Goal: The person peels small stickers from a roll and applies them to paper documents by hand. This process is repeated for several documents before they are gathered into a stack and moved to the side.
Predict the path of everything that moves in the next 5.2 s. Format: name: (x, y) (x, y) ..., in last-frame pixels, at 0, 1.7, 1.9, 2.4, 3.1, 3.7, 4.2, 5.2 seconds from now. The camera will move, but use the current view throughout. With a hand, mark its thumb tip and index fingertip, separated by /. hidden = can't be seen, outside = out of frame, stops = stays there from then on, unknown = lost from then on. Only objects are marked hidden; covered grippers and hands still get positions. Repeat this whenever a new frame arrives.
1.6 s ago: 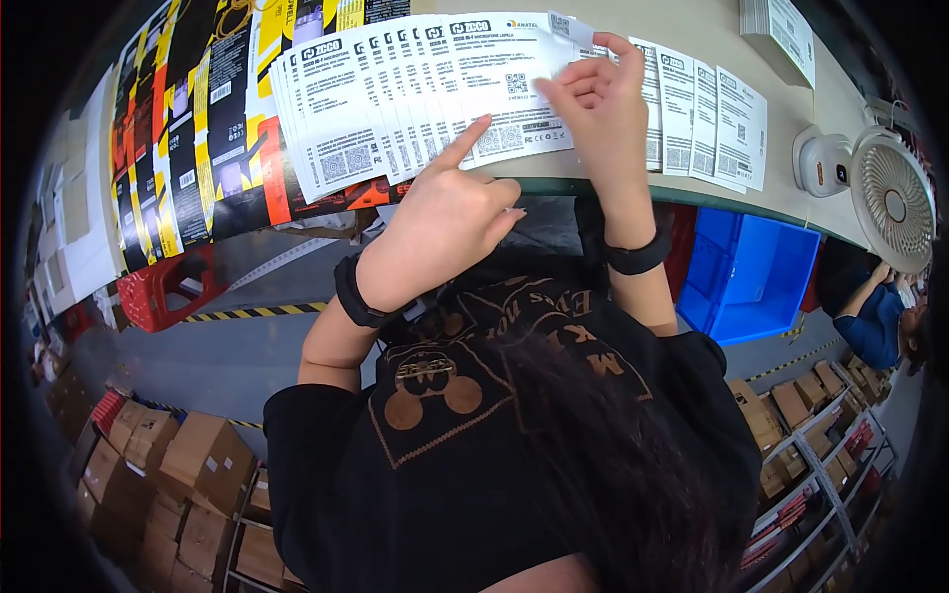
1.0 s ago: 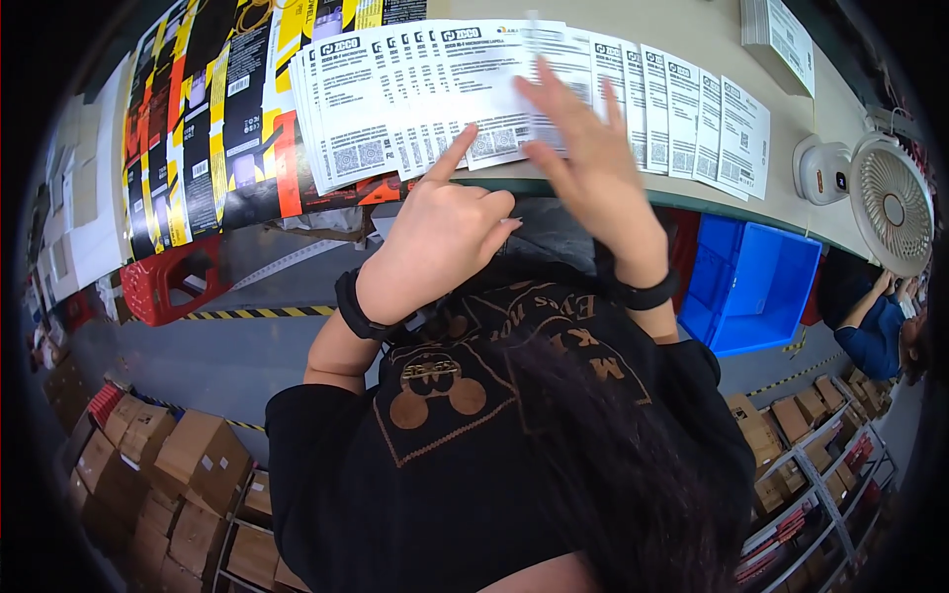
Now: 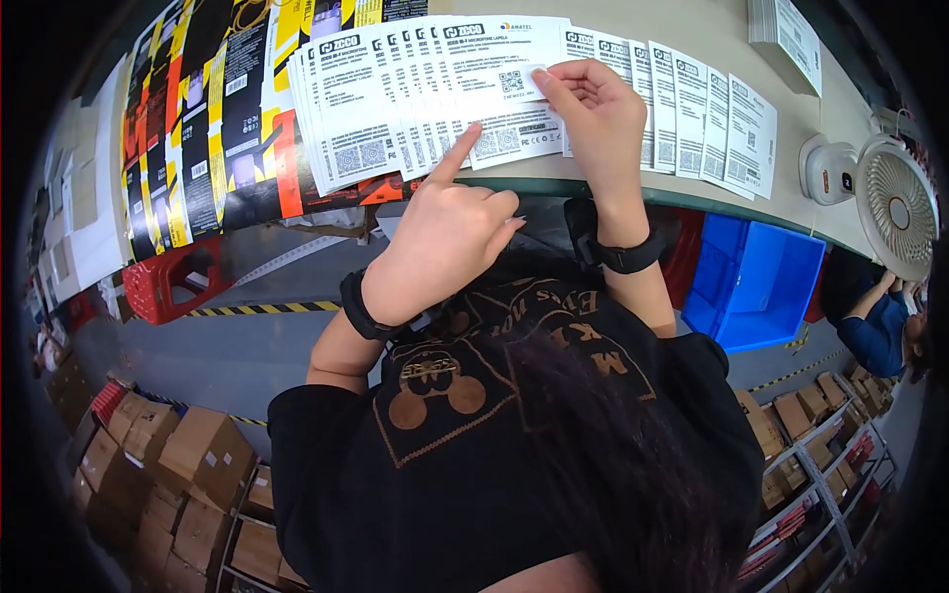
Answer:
white sticker backing strip: (520, 218) hidden hidden hidden (510, 209) (465, 202) (455, 187) (517, 211)
white printed document: (583, 46) (588, 100) (586, 105) (605, 92) stops
QR code sticker: hidden hidden hidden hidden hidden (474, 169) (506, 70) (577, 22)
QR code sticker: hidden hidden hidden hidden hidden hidden (488, 161) (514, 82)
left hand: (509, 220)/(496, 223) (578, 218)/(575, 224) (579, 217)/(576, 223) (557, 235)/(544, 237) (499, 212)/(485, 212) (499, 192)/(482, 142) (480, 168)/(464, 147) (507, 213)/(489, 217)
right hand: (533, 79)/(543, 77) (629, 153)/(641, 100) (631, 155)/(644, 100) (655, 144)/(685, 98) (536, 149)/(560, 68) (511, 160)/(507, 134) (506, 176)/(523, 93) (540, 82)/(583, 35)

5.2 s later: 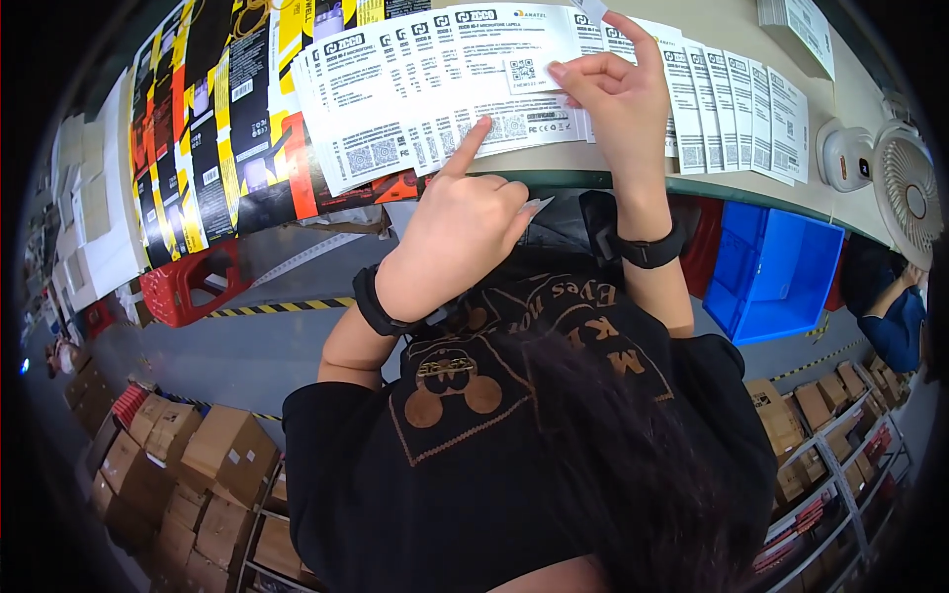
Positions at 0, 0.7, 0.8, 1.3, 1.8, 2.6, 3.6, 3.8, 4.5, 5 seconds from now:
white sticker backing strip: (538, 205) (535, 211) (531, 219) (530, 219) (527, 220) (513, 226) (409, 183) (393, 197) (464, 205) (450, 202)
white printed document: (516, 80) (516, 80) (511, 82) (581, 38) stops
white printed document: (449, 77) (449, 77) (449, 77) (449, 77) (449, 77) (499, 81) (569, 93) (567, 54) stops
QR code sticker: (590, 9) (560, 34) (555, 38) (529, 62) (511, 74) hidden hidden hidden hidden hidden
QR code sticker: hidden hidden hidden hidden hidden hidden hidden hidden (471, 170) (518, 40)
left hand: (528, 207)/(510, 212) (522, 213)/(497, 220) (518, 222)/(493, 230) (518, 219)/(495, 227) (517, 219)/(495, 228) (504, 222)/(482, 228) (380, 161)/(376, 173) (367, 197)/(362, 199) (474, 198)/(451, 188) (493, 195)/(471, 175)
right hand: (556, 72)/(597, 23) (583, 54)/outside (513, 88)/(530, 15) (551, 73)/(564, 49) (530, 68)/(537, 65) (490, 106)/(499, 57) (573, 103)/(577, 51) (591, 111)/(584, 62) (514, 168)/(507, 144) (512, 171)/(536, 72)

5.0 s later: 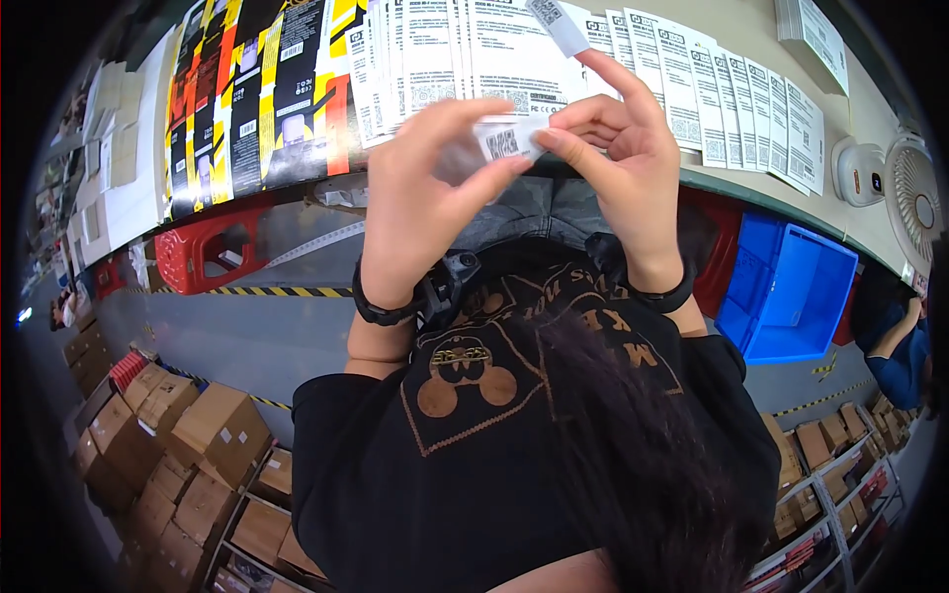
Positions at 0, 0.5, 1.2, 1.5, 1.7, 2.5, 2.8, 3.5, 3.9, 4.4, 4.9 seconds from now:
white sticker backing strip: (482, 160) (503, 147) (526, 175) (525, 176) (523, 176) (508, 176) (515, 178) (516, 178) (515, 175) (509, 172) (501, 156)
white printed document: hidden hidden (462, 53) (462, 53) (462, 53) (462, 53) (462, 53) (462, 53) (516, 73) (597, 77) (602, 67)
QR code sticker: (556, 24) (712, 10) hidden hidden hidden (580, 40) (533, 58) (526, 65) (526, 64) hidden hidden
QR code sticker: (509, 141) (593, 73) (533, 59) (533, 65) (528, 63) hidden hidden hidden hidden hidden hidden
left hand: (523, 157)/(504, 138) (500, 171)/(481, 152) (497, 181)/(484, 171) (496, 182)/(483, 172) (494, 182)/(481, 172) (489, 183)/(470, 175) (494, 190)/(477, 177) (495, 191)/(477, 176) (495, 184)/(476, 181) (490, 183)/(474, 169) (488, 167)/(471, 153)
right hand: (542, 139)/(570, 54) (623, 83)/(690, 23) (569, 68)/(614, 3) (556, 65)/(588, 13) (551, 69)/(567, 7) (565, 90)/(606, 26) (559, 60)/(562, 61) (544, 63)/(550, 56) (559, 59)/(580, 50) (574, 87)/(585, 28) (540, 161)/(537, 133)

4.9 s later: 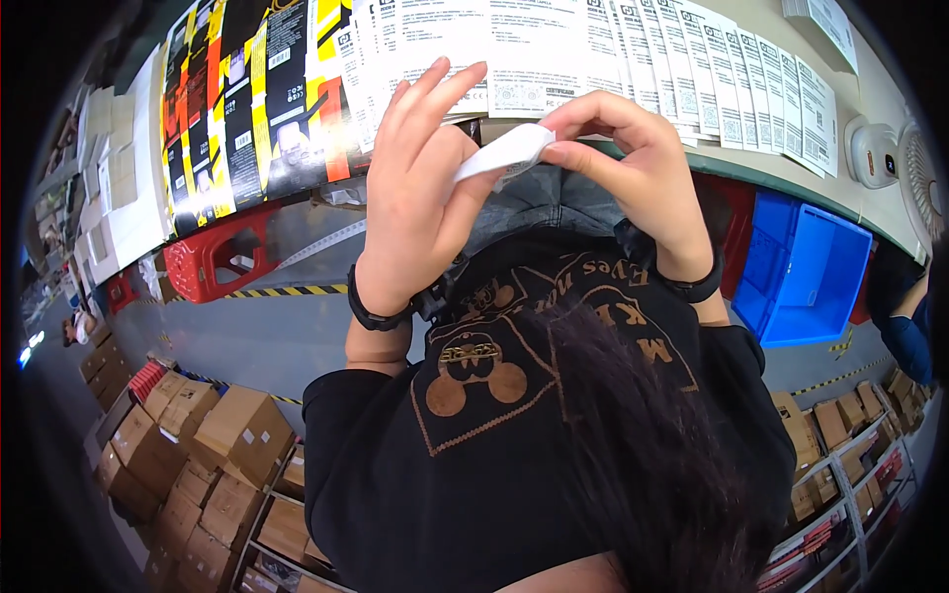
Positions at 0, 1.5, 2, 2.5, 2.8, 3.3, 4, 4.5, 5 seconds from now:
white sticker backing strip: (504, 153) (514, 152) (524, 159) (532, 164) (537, 167) (527, 166) (514, 166) (525, 168) (508, 168)
white printed document: (537, 56) (537, 56) (537, 56) (537, 56) (537, 56) (537, 56) (526, 53) (564, 92) (564, 92)
QR code sticker: hidden (617, 47) (606, 13) hidden hidden hidden hidden (529, 20) (505, 46)
QR code sticker: hidden (561, 131) (553, 54) (548, 54) (545, 54) (545, 54) hidden hidden hidden
left hand: (492, 165)/(473, 152) (546, 158)/(526, 146) (520, 171)/(504, 164) unknown
right hand: (546, 156)/(541, 126) (600, 119)/(642, 51) (578, 53)/(617, 19) (570, 54)/(604, 16) (541, 91)/(593, 25) (570, 87)/(625, 0) (541, 80)/outside (546, 52)/(563, 26) (532, 37)/(537, 49)

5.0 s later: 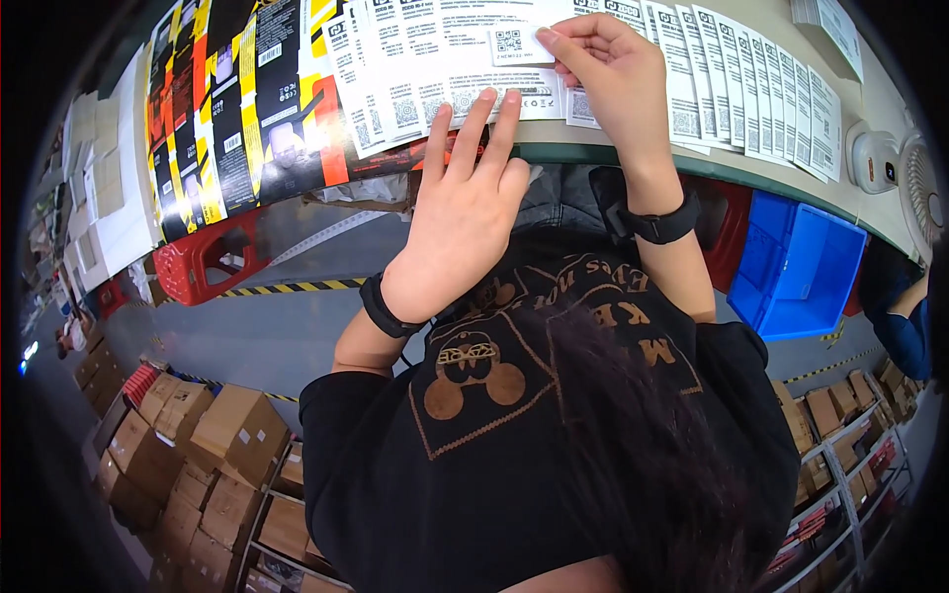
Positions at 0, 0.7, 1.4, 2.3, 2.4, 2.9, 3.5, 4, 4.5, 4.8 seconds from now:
white sticker backing strip: (516, 171) (490, 171) (481, 170) (492, 178) (489, 191) (486, 172) (506, 142) (551, 180) (549, 179) (523, 183)
white printed document: (500, 56) (497, 58) (566, 47) (566, 47) (566, 47) (566, 47) (566, 47) hidden hidden hidden
QR code sticker: hidden hidden hidden (507, 151) (507, 151) (521, 22) hidden hidden hidden hidden
QR code sticker: hidden hidden hidden hidden hidden (505, 135) (538, 77) (483, 47) stops
left hand: (506, 187)/(501, 182) (466, 180)/(448, 181) (470, 174)/(453, 162) (517, 172)/(495, 142) (519, 176)/(496, 149) (511, 126)/(486, 111) (520, 150)/(484, 161) (529, 190)/(511, 198) (528, 190)/(514, 197) (511, 196)/(492, 206)
right hand: (544, 35)/(549, 48) (538, 32)/(557, 12) (506, 129)/(485, 49) (542, 135)/(537, 116) (550, 126)/(545, 99) (543, 143)/(555, 47) (562, 59)/outside (516, 39)/outside (511, 38)/outside (499, 42)/outside

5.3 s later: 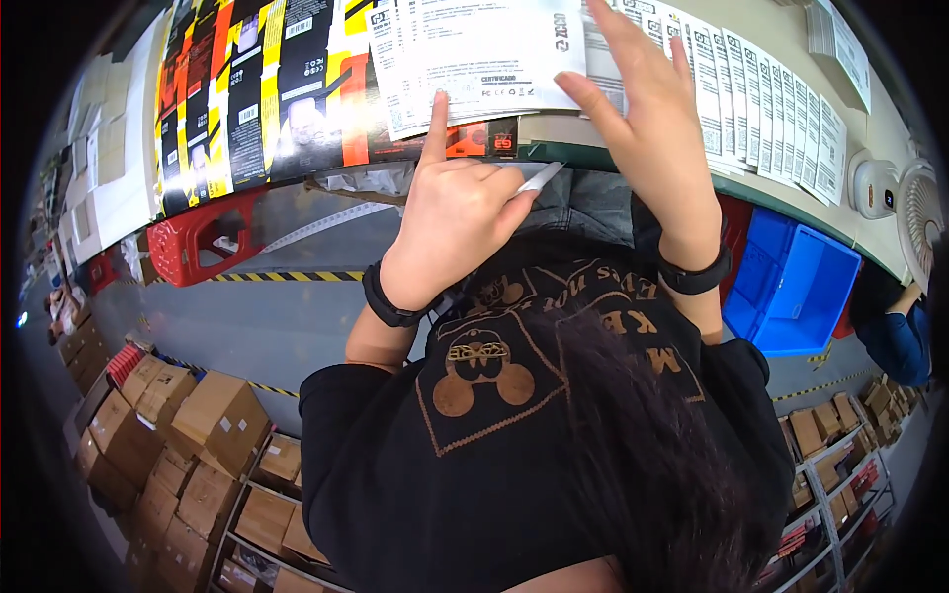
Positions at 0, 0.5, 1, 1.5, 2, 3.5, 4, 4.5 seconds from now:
white sticker backing strip: (540, 179) (553, 186) (546, 194) (542, 192) (554, 206) (569, 163) (554, 185) (509, 142)
white printed document: (605, 62) (600, 107) hidden hidden hidden hidden hidden hidden
white printed document: (497, 56) (520, 56) (510, 57) (510, 57) (581, 51) (658, 80) stops
QR code sticker: hidden (547, 34) (533, 39) (522, 44) (569, 39) hidden hidden hidden
QR code sticker: hidden hidden hidden hidden hidden (661, 81) (603, 44) outside
QR code sticker: hidden hidden hidden hidden hidden hidden (562, 145) (625, 13)
left hand: (526, 188)/(509, 194) (532, 193)/(518, 201) (522, 201)/(505, 218) (524, 197)/(503, 215) (533, 216)/(513, 220) (576, 159)/(559, 148) (570, 158)/(558, 144) (485, 123)/(466, 117)
right hand: (562, 78)/outside (575, 32)/(581, 33) unknown

